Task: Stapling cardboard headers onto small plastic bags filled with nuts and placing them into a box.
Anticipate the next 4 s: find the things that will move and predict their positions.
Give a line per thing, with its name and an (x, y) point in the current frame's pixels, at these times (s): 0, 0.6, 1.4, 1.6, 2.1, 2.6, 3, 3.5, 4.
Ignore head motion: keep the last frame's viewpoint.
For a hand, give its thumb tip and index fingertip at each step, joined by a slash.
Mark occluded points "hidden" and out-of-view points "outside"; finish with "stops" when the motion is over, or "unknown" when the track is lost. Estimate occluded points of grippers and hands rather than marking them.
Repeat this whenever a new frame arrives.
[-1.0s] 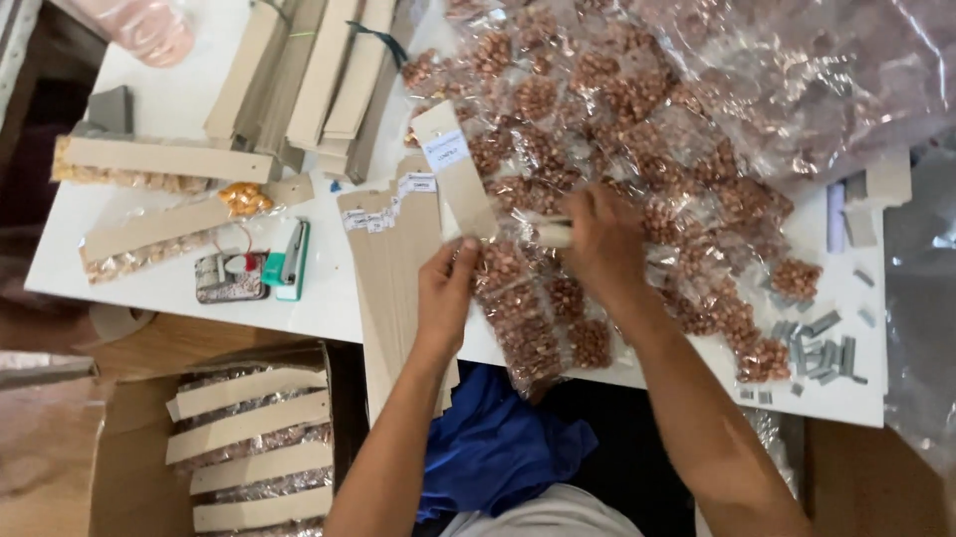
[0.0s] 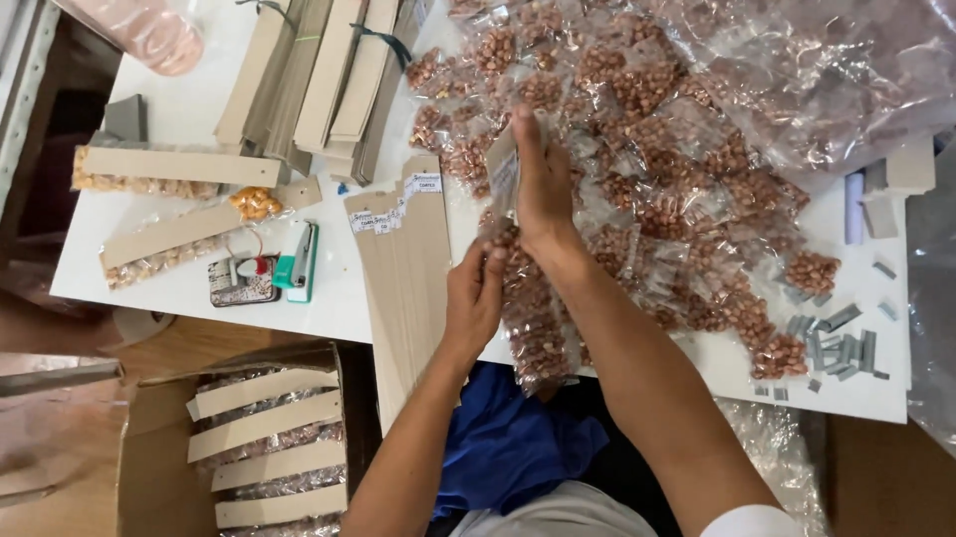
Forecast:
cardboard header strip with bags of nuts: (521, 276) (487, 266) (495, 280) (459, 308) outside (264, 475) (269, 435) stops
cream and metal stapler: (526, 142) (598, 141) (506, 147) (560, 199) (547, 289) (535, 292) (612, 146) (642, 119) hidden
left hand: (496, 251)/(510, 257) (455, 224)/(460, 208) (494, 243)/(498, 265) (468, 284)/(497, 290) outside (342, 463)/(298, 439) (352, 394)/(337, 371) (447, 348)/(426, 310) (441, 356)/(407, 329)
right hand: (514, 115)/(498, 155) (546, 161)/(557, 160) (512, 119)/(492, 163) (568, 166)/(545, 162) (555, 285)/(540, 273) (541, 293)/(530, 272) (618, 155)/(613, 133) (631, 129)/(639, 125) (504, 288)/(501, 270)

